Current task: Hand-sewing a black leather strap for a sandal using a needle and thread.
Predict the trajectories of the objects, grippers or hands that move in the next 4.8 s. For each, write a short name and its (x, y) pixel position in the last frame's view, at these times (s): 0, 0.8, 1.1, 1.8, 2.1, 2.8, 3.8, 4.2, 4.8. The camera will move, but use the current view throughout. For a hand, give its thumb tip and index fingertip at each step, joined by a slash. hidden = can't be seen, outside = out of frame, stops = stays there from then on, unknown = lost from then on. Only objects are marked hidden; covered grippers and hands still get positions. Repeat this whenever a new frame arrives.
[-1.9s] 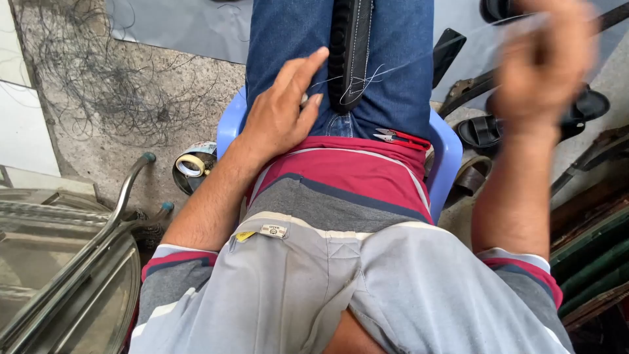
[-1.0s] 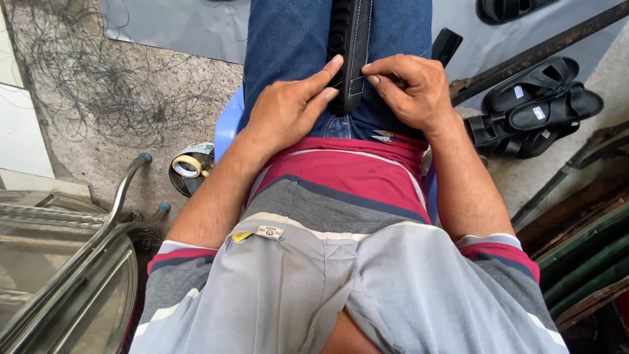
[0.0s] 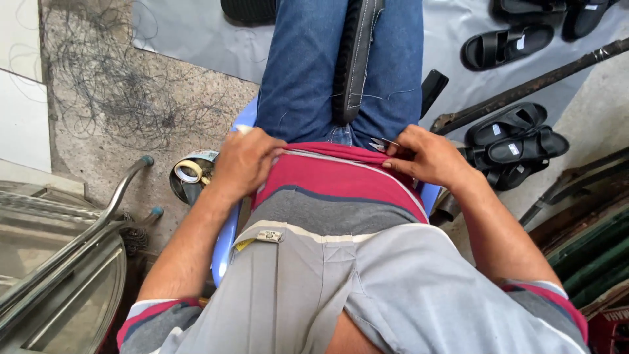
black sandal with white stitching: (356, 59) (356, 54) (356, 54) (357, 79) (367, 74) (364, 81) (363, 85) (366, 84) (365, 80)
stitching awl: (401, 150) (354, 70) (357, 80) (383, 105) (382, 132) (370, 107) (367, 108) (368, 105) (373, 104)
white sewing thread: (366, 96) (366, 96) (366, 96) (366, 96) (366, 96) (366, 96) hidden hidden (340, 111)
left hand: (278, 148)/(283, 145) (353, 136)/(336, 71) (353, 133)/(334, 73) (353, 137)/(346, 82) (359, 131)/(356, 82) (352, 126)/(356, 81) (355, 128)/(358, 79) (363, 129)/(362, 80) (315, 129)/(318, 129)
right hand: (387, 165)/(391, 154) (342, 75)/(371, 15) (344, 87)/(372, 27) (367, 111)/(372, 67) (376, 145)/(375, 132) (391, 112)/(367, 100) (385, 109)/(367, 99) (383, 105)/(369, 102) (382, 106)/(372, 96)

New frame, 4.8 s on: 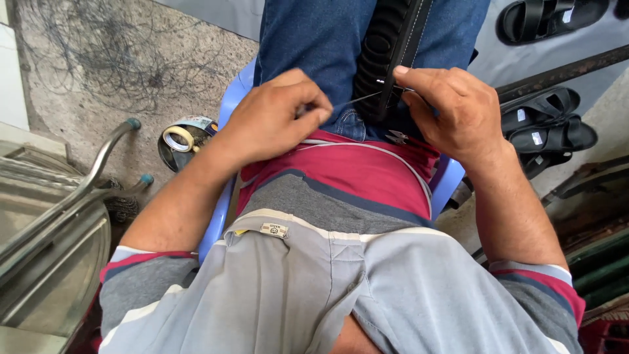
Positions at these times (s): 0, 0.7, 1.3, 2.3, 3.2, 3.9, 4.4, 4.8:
stitching awl: (399, 87) (391, 86) hidden (405, 100) (419, 93) (422, 88) (397, 85) (393, 81)
white sewing thread: (362, 97) (372, 96) hidden (380, 98) (371, 94) (365, 83) (357, 83) (276, 71)
left hand: (323, 113)/(327, 112) (356, 108)/(394, 57) (355, 93)/(398, 58) (373, 117)/(377, 111) (354, 127)/(366, 126) (354, 94)/(375, 57) (326, 55)/(324, 13) (369, 104)/(384, 38)
right hand: (410, 89)/(400, 75) (406, 90)/(396, 73) (424, 110)/(396, 83) (394, 104)/(399, 92) (401, 83)/(402, 77) (398, 75)/(398, 69) (422, 95)/(399, 77) (421, 86)/(393, 73)

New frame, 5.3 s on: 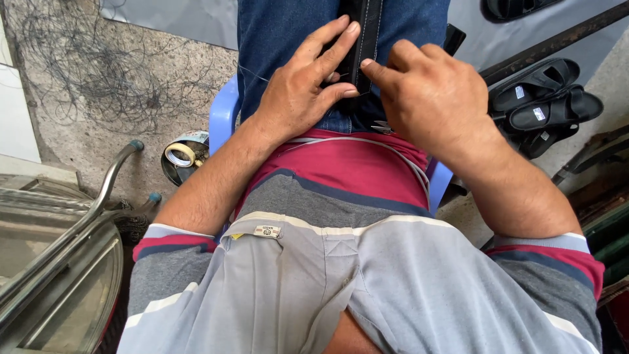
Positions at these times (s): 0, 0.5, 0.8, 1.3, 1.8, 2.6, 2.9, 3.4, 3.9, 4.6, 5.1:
stitching awl: (365, 67) (361, 65) (372, 67) hidden hidden (399, 81) (387, 78) (396, 72) (405, 65) (408, 66) (399, 66)
white sewing thread: (254, 74) (254, 74) (254, 74) hidden hidden (371, 84) (359, 87) (376, 82) (349, 87) (351, 74) (328, 66)
left hand: (354, 90)/(355, 30) (358, 94)/(359, 28) (351, 87)/(349, 26) (350, 89)/(363, 84) (328, 90)/(375, 46) (358, 90)/(358, 85) (356, 103)/(358, 99) (330, 93)/(342, 67) (327, 126)/(342, 130) (338, 86)/(347, 44) (221, 30)/(233, 25)
right hand: (383, 82)/(366, 62) (379, 63)/(365, 59) (378, 67)/(379, 57) (383, 71)/(366, 67) (406, 92)/(370, 72) (384, 86)/(391, 81) (380, 95)/(392, 93) (605, 41)/(584, 43) (384, 58)/(383, 52) (382, 57)/(379, 51) (411, 79)/(395, 54)

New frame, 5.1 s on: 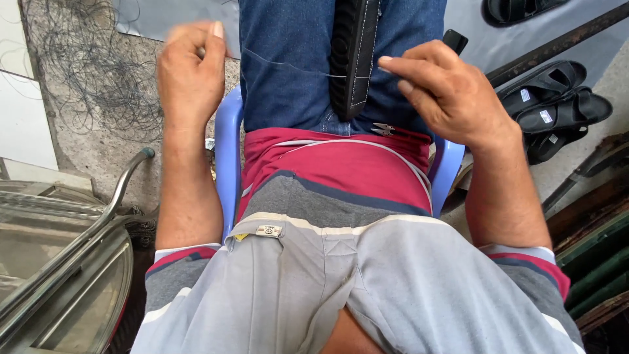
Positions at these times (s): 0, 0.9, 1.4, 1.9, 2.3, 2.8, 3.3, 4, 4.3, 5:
stitching awl: (389, 72) (366, 74) hidden hidden hidden (368, 74) (369, 71) (424, 50) (451, 40) (404, 84)
white sewing thread: (324, 74) (255, 63) (255, 63) (255, 63) (255, 63) (255, 63) (330, 82) (342, 78) (396, 62) (377, 76)
left hand: (223, 42)/(234, 37) (345, 98)/(347, 38) (351, 99)/(357, 30) (347, 103)/(352, 33) (347, 103)/(354, 34) (355, 104)/(358, 33) (305, 96)/(306, 98) (325, 87)/(354, 38) (332, 79)/(363, 46) (362, 75)/(363, 70)
right hand: (402, 83)/(385, 60) (392, 78)/(364, 67) (382, 75)/(363, 66) (387, 79)/(362, 72) (390, 80)/(362, 72) (376, 72)/(372, 70) (380, 75)/(365, 58) (388, 80)/(366, 39) (468, 61)/(451, 8) (381, 93)/(378, 57)

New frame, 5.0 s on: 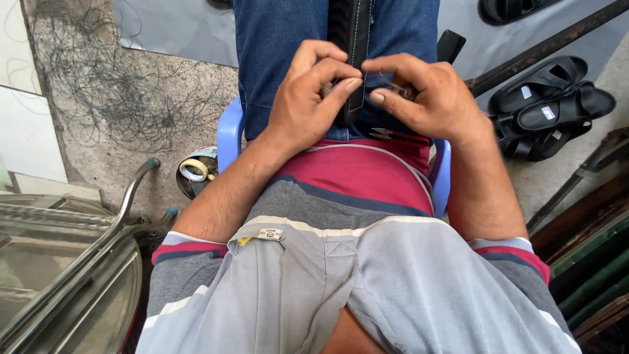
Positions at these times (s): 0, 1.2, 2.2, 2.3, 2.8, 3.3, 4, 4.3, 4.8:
stitching awl: (397, 89) (588, 9) (397, 78) (396, 78) (366, 77) (362, 72) (363, 72) (361, 71) (356, 69)
white sewing thread: (370, 83) (372, 86) (351, 77) (351, 77) (305, 90) (332, 81) stops
left hand: (355, 82)/(356, 78) (336, 116)/(347, 89) (332, 95)/(340, 60) (323, 94)/(341, 62) (253, 52)/(236, 22) (343, 94)/(339, 33) (354, 94)/(351, 33) (353, 94)/(348, 34) (315, 98)/(315, 94)
right hand: (375, 99)/(371, 64) (569, 22)/(538, 30) (373, 70)/(366, 67) (372, 71)/(365, 67) (393, 87)/(370, 66) (392, 76)/(361, 65) (385, 72)/(362, 66) (374, 70)/(361, 66) (373, 71)/(360, 64)

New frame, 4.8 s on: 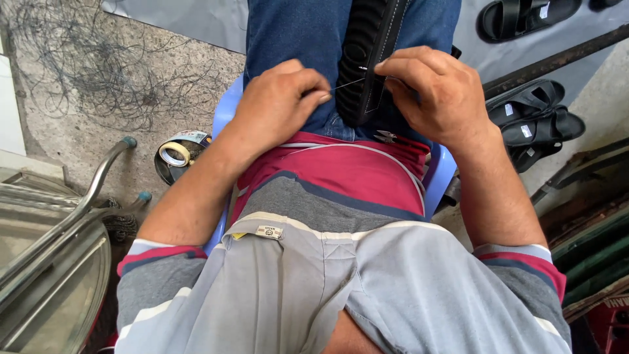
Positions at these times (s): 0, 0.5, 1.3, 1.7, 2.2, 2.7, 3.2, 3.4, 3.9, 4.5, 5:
black sandal with white stitching: (370, 57) (374, 56) (379, 39) (378, 53) stops
stitching awl: (377, 71) (376, 72) (432, 71) (405, 100) (391, 89) (567, 38) (405, 84) (408, 81) (409, 90) (383, 73) (382, 72)
white sewing thread: (348, 84) (356, 66) (412, 81) (381, 90) (368, 96) (380, 90) (383, 81) (382, 77) (365, 81) (352, 79) (352, 79)
left hand: (329, 95)/(329, 91) (347, 79)/(346, 53) (388, 98)/(393, 66) (373, 83)/(377, 77) (363, 106)/(369, 99) (344, 100)/(357, 67) (343, 143)/(355, 149) (341, 132)/(364, 96) (341, 90)/(359, 56) (353, 92)/(361, 32) (363, 95)/(373, 32)
right hand: (393, 76)/(382, 67) (388, 79)/(381, 61) (451, 83)/(439, 48) (393, 95)/(394, 95) (384, 104)/(389, 102) (555, 47)/(552, 39) (384, 74)/(386, 67) (387, 74)/(389, 67) (389, 80)/(390, 74) (412, 79)/(385, 65) (412, 80)/(384, 65)

